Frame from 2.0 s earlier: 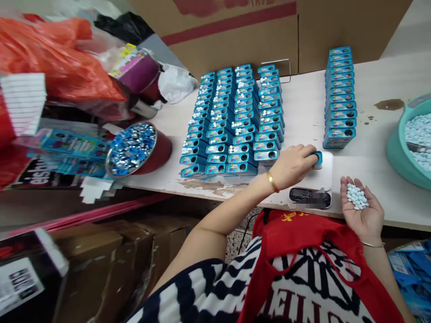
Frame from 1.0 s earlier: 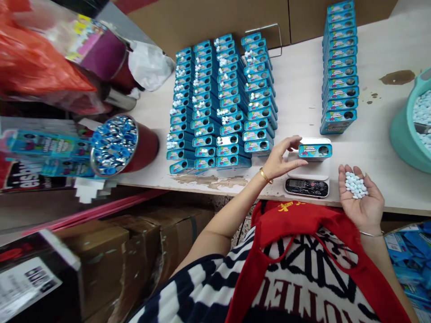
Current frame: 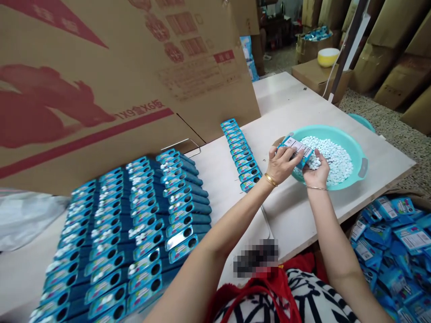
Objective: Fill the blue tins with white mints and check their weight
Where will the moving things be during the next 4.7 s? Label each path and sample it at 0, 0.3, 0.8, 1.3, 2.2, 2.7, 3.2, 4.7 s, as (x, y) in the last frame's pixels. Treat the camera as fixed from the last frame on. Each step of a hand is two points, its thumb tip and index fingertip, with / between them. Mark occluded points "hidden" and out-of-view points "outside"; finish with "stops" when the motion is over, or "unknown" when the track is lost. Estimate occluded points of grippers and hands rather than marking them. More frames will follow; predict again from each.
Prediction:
blue mint tin: (296, 151) (294, 150) (239, 212) (233, 226) (233, 226) (236, 225) (200, 149) (205, 138)
blue mint tin: (185, 249) (185, 249) (185, 249) (185, 249) (185, 249) (185, 249) (185, 249) (221, 233)
handful of white mints: (314, 161) (311, 161) (315, 164) (302, 188) hidden hidden hidden hidden
left hand: (295, 158)/(303, 153) (291, 158)/(296, 149) (243, 217)/(237, 208) (216, 241)/(214, 217) (199, 239)/(208, 224) (241, 238)/(239, 217) (201, 153)/(199, 143) (223, 238)/(221, 236)
right hand: (317, 151)/(315, 150) (315, 153)/(314, 150) (321, 160)/(326, 157) (306, 183)/(304, 173) unknown

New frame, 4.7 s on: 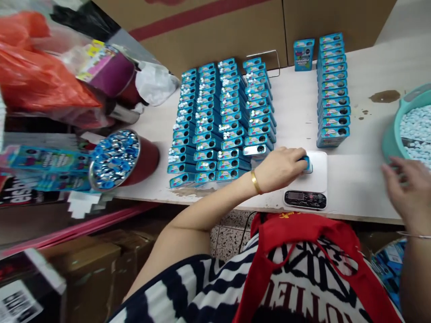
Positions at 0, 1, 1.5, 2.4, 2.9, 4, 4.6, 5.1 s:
blue mint tin: (301, 165) (309, 168) (330, 164) (314, 164) (308, 169) (309, 168) (311, 170) (307, 167)
handful of white mints: hidden hidden hidden (335, 175) (352, 186) (340, 190) (330, 187) (339, 186)
left hand: (302, 170)/(299, 168) (299, 180)/(297, 158) (319, 167)/(331, 164) (308, 169)/(314, 160) (311, 179)/(304, 163) (306, 180)/(306, 157) (306, 181)/(314, 174) (306, 176)/(301, 161)

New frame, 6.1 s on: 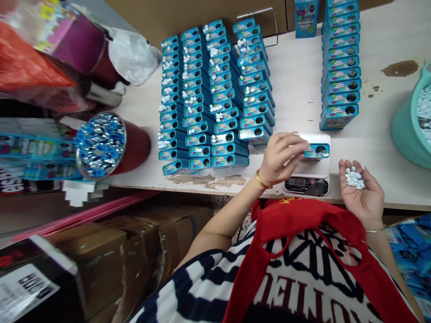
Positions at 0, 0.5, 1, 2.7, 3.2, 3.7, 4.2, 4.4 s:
handful of white mints: (354, 178) (349, 176) (360, 180) hidden (348, 196) (350, 195) (348, 195) (345, 195)
left hand: (304, 159)/(312, 149) (320, 169)/(328, 157) (358, 185)/(351, 185) (355, 210)/(354, 210) (324, 155)/(325, 149) (282, 133)/(284, 135) (281, 135)/(283, 138) (297, 151)/(301, 147)

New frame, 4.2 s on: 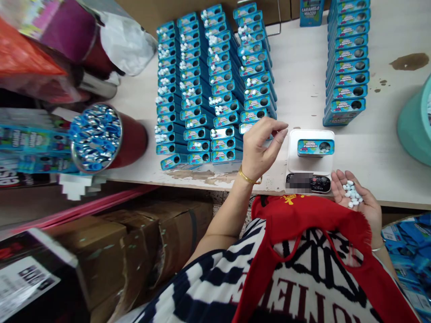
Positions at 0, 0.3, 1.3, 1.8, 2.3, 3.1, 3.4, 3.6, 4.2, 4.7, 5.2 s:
blue mint tin: (316, 147) (316, 147) (316, 147) (316, 147) (316, 147) (316, 147) (316, 147) (316, 147) (316, 147) (317, 149) (309, 37)
handful of white mints: (352, 194) (349, 193) (354, 208) (351, 203) (348, 197) (347, 200) (346, 201) (350, 203) (353, 201) (352, 200) (360, 197)
left hand: (286, 129)/(288, 133) (302, 147)/(306, 143) (351, 204)/(350, 200) (354, 210)/(350, 207) (334, 157)/(336, 152) (356, 208)/(354, 210) (339, 168)/(343, 164) (316, 143)/(318, 139) (301, 136)/(302, 133) (314, 154)/(318, 135) (305, 40)/(310, 23)
right hand: (354, 185)/(348, 173) (351, 183)/(343, 171) (353, 192)/(348, 187) unknown

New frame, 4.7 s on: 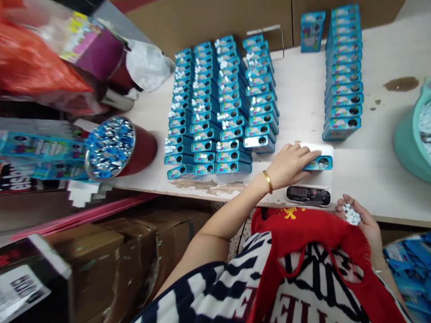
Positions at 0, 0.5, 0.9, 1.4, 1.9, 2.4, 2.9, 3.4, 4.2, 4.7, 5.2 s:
blue mint tin: (317, 163) (308, 64) (315, 42) (315, 46) stops
blue mint tin: (258, 143) (258, 143) (258, 143) (260, 143) (312, 160) (314, 164) (314, 164) (329, 174) (315, 168) (315, 163) (314, 163)
handful of white mints: (352, 214) (360, 212) (362, 209) (351, 203) (350, 215) (354, 215) (351, 212) (344, 194) (334, 184) (354, 192) (354, 200)
left hand: (313, 168)/(317, 151) (305, 68)/(308, 54) (313, 41)/(316, 27) (269, 146)/(264, 140) (312, 165)/(312, 163) (296, 149)/(292, 146) (296, 167)/(294, 155) (319, 176)/(330, 170) (310, 175)/(316, 165) (314, 171)/(308, 156) (274, 153)/(274, 138)
right hand: (353, 203)/(346, 197) (360, 200)/(354, 194) (361, 198)/(356, 192) (350, 195)/(346, 189) (351, 204)/(344, 195) (355, 204)/(348, 196) (353, 202)/(346, 193) (350, 177)/(343, 172) (336, 171)/(337, 166) (358, 181)/(355, 175) (361, 189)/(355, 182)

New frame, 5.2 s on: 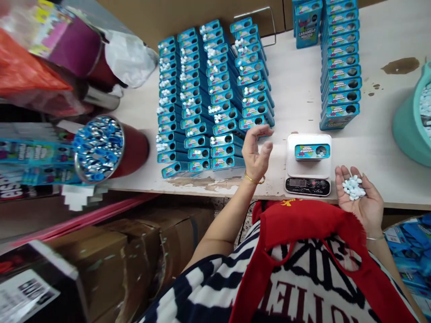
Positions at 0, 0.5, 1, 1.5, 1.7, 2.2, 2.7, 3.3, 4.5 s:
blue mint tin: (312, 153) (312, 153) (312, 152) (317, 160) (315, 159) (311, 150) (312, 151) (313, 149) (308, 15)
handful of white mints: (354, 188) (352, 188) (345, 186) (335, 181) (337, 181) (350, 183) (351, 184) (345, 184) (346, 179)
left hand: (269, 144)/(269, 127) (272, 145)/(272, 134) (309, 165)/(309, 142) (309, 169)/(319, 163) (306, 164)/(313, 154) (307, 163)/(303, 138) (286, 153)/(287, 132) (311, 158)/(315, 137) (263, 128)/(259, 125)
right hand: (360, 177)/(354, 170) (359, 177)/(351, 170) (350, 175)/(343, 167) (336, 168)/(335, 162) (339, 171)/(338, 163) (356, 173)/(351, 166) (357, 174)/(351, 166) (351, 174)/(345, 166) (350, 171)/(343, 161)

